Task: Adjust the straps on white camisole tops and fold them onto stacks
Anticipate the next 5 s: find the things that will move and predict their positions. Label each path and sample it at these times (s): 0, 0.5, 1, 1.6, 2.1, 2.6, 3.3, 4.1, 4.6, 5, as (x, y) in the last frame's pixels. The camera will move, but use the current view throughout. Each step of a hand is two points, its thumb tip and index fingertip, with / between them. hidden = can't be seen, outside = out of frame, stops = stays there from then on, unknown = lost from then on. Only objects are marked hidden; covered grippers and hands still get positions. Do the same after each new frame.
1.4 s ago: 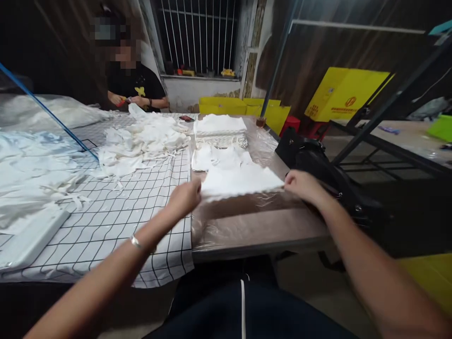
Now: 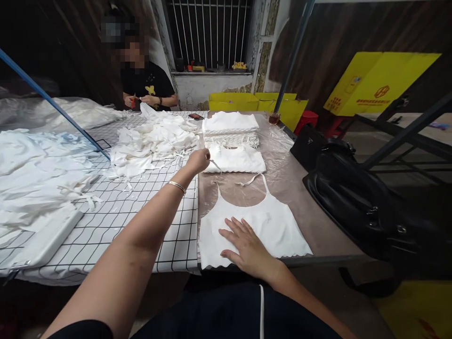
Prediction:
white camisole top: (253, 224) (241, 236) (246, 238) (243, 234) (243, 233) (244, 236) (243, 238) (245, 233) (244, 233) (247, 236)
left hand: (207, 163)/(210, 160) (240, 175)/(248, 168) (224, 191)/(228, 193) (221, 191)/(225, 195) (220, 189)/(222, 197) (226, 204)/(234, 191) (236, 195)/(240, 199) (222, 195)/(216, 201) (223, 223)/(222, 219) (226, 223)/(223, 226)
right hand: (222, 254)/(218, 233) (241, 172)/(229, 180) (231, 216)/(235, 223) (217, 197)/(226, 192) (221, 198)/(226, 192) (241, 210)/(243, 215) (235, 212)/(236, 211) (233, 186)/(235, 184) (227, 204)/(232, 197) (227, 219)/(228, 213)

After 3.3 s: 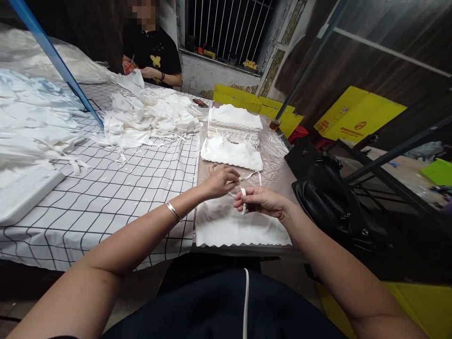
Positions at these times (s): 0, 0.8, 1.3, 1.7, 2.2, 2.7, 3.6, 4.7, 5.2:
left hand: (238, 184)/(239, 189) (223, 182)/(215, 187) (218, 209)/(218, 205) (221, 210)/(218, 212) (220, 210)/(217, 213) (220, 210)/(218, 212) (220, 210)/(216, 214) (224, 266)/(233, 234) (236, 195)/(235, 195)
right hand: (238, 198)/(237, 199) (236, 175)/(238, 174) (229, 191)/(232, 186) (224, 205)/(226, 200) (223, 208)/(221, 206) (223, 207)/(222, 206) (221, 205)/(224, 205) (205, 163)/(212, 163) (239, 228)/(239, 210)

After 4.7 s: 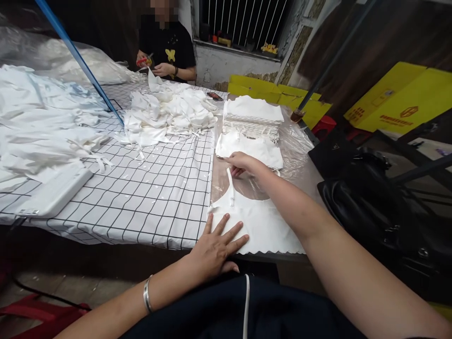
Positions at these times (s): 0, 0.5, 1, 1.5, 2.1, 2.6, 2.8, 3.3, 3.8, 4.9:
white camisole top: (256, 224) (257, 227) (259, 228) (266, 230) (262, 229) (268, 228) (258, 228) stops
left hand: (240, 271)/(249, 237) (254, 196)/(252, 196) (290, 189)/(282, 192) (285, 206)/(281, 185) (297, 204)/(291, 201) unknown
right hand: (220, 161)/(227, 161) (256, 232)/(256, 212) (304, 201)/(284, 203) (353, 207)/(340, 208) (363, 140)/(359, 145) (334, 179)/(333, 178) (315, 181)/(321, 184) (289, 194)/(293, 190) (272, 206)/(275, 204) (267, 208)/(269, 206)

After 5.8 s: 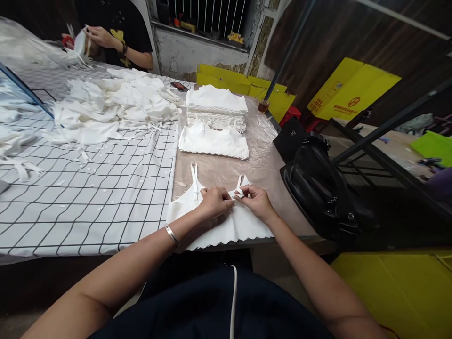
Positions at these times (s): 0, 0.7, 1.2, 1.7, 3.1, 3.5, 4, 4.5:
white camisole top: (222, 219) (222, 220) (222, 220) (222, 218) (229, 218) (232, 218) (228, 172) (216, 136)
left hand: (232, 203)/(229, 207) (235, 202)/(233, 204) (234, 200)/(231, 204) (231, 201)/(231, 204) (180, 227)/(167, 220) (191, 224)/(179, 232) (180, 130)/(172, 120) (183, 132)/(180, 125)
right hand: (234, 196)/(236, 194) (234, 195)/(236, 193) (234, 197)/(235, 197) (241, 201)/(237, 202) (274, 213)/(279, 218) (274, 223)/(280, 230) (283, 143)/(290, 144) (243, 141)/(246, 140)

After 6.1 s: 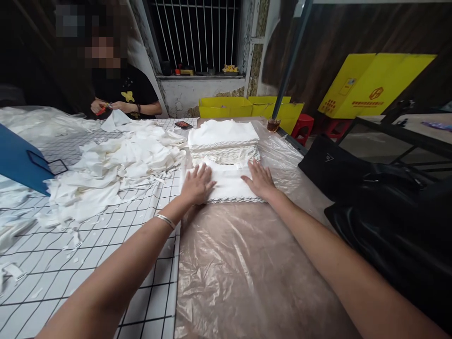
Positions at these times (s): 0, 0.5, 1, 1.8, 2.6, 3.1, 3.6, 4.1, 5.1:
white camisole top: hidden hidden (76, 141) (242, 266) (251, 236) (255, 220) (264, 185) (251, 227) (251, 253)
left hand: (214, 180)/(209, 166) (117, 152)/(102, 149) (57, 58)/(53, 70) (221, 235)/(209, 234) (210, 240)/(213, 237) (174, 198)/(172, 195) (176, 158)/(175, 153) (218, 209)/(210, 200) (195, 209)/(211, 222)
right hand: (248, 175)/(252, 164) (270, 211)/(271, 184) unknown

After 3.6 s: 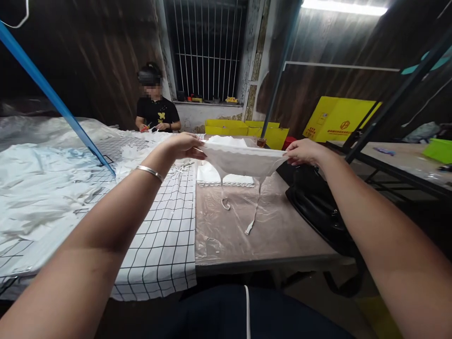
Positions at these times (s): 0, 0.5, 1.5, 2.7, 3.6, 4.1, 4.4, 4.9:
white camisole top: (242, 162) (238, 197) (235, 195) (220, 147) (226, 209) (227, 209) (229, 193) (234, 160)
left hand: (205, 147)/(205, 144) (218, 183)/(214, 180) (210, 171)/(217, 176) (180, 126)/(172, 126) (202, 218)/(199, 206) (196, 219)/(196, 220) (198, 179)/(197, 181) (201, 162)/(200, 162)
right hand: (275, 159)/(283, 157) (256, 187)/(261, 184) (270, 182)/(259, 191) (264, 146)/(269, 150) (259, 215)/(262, 202) (263, 223)/(263, 224) (267, 186)/(268, 186) (280, 171)/(279, 171)

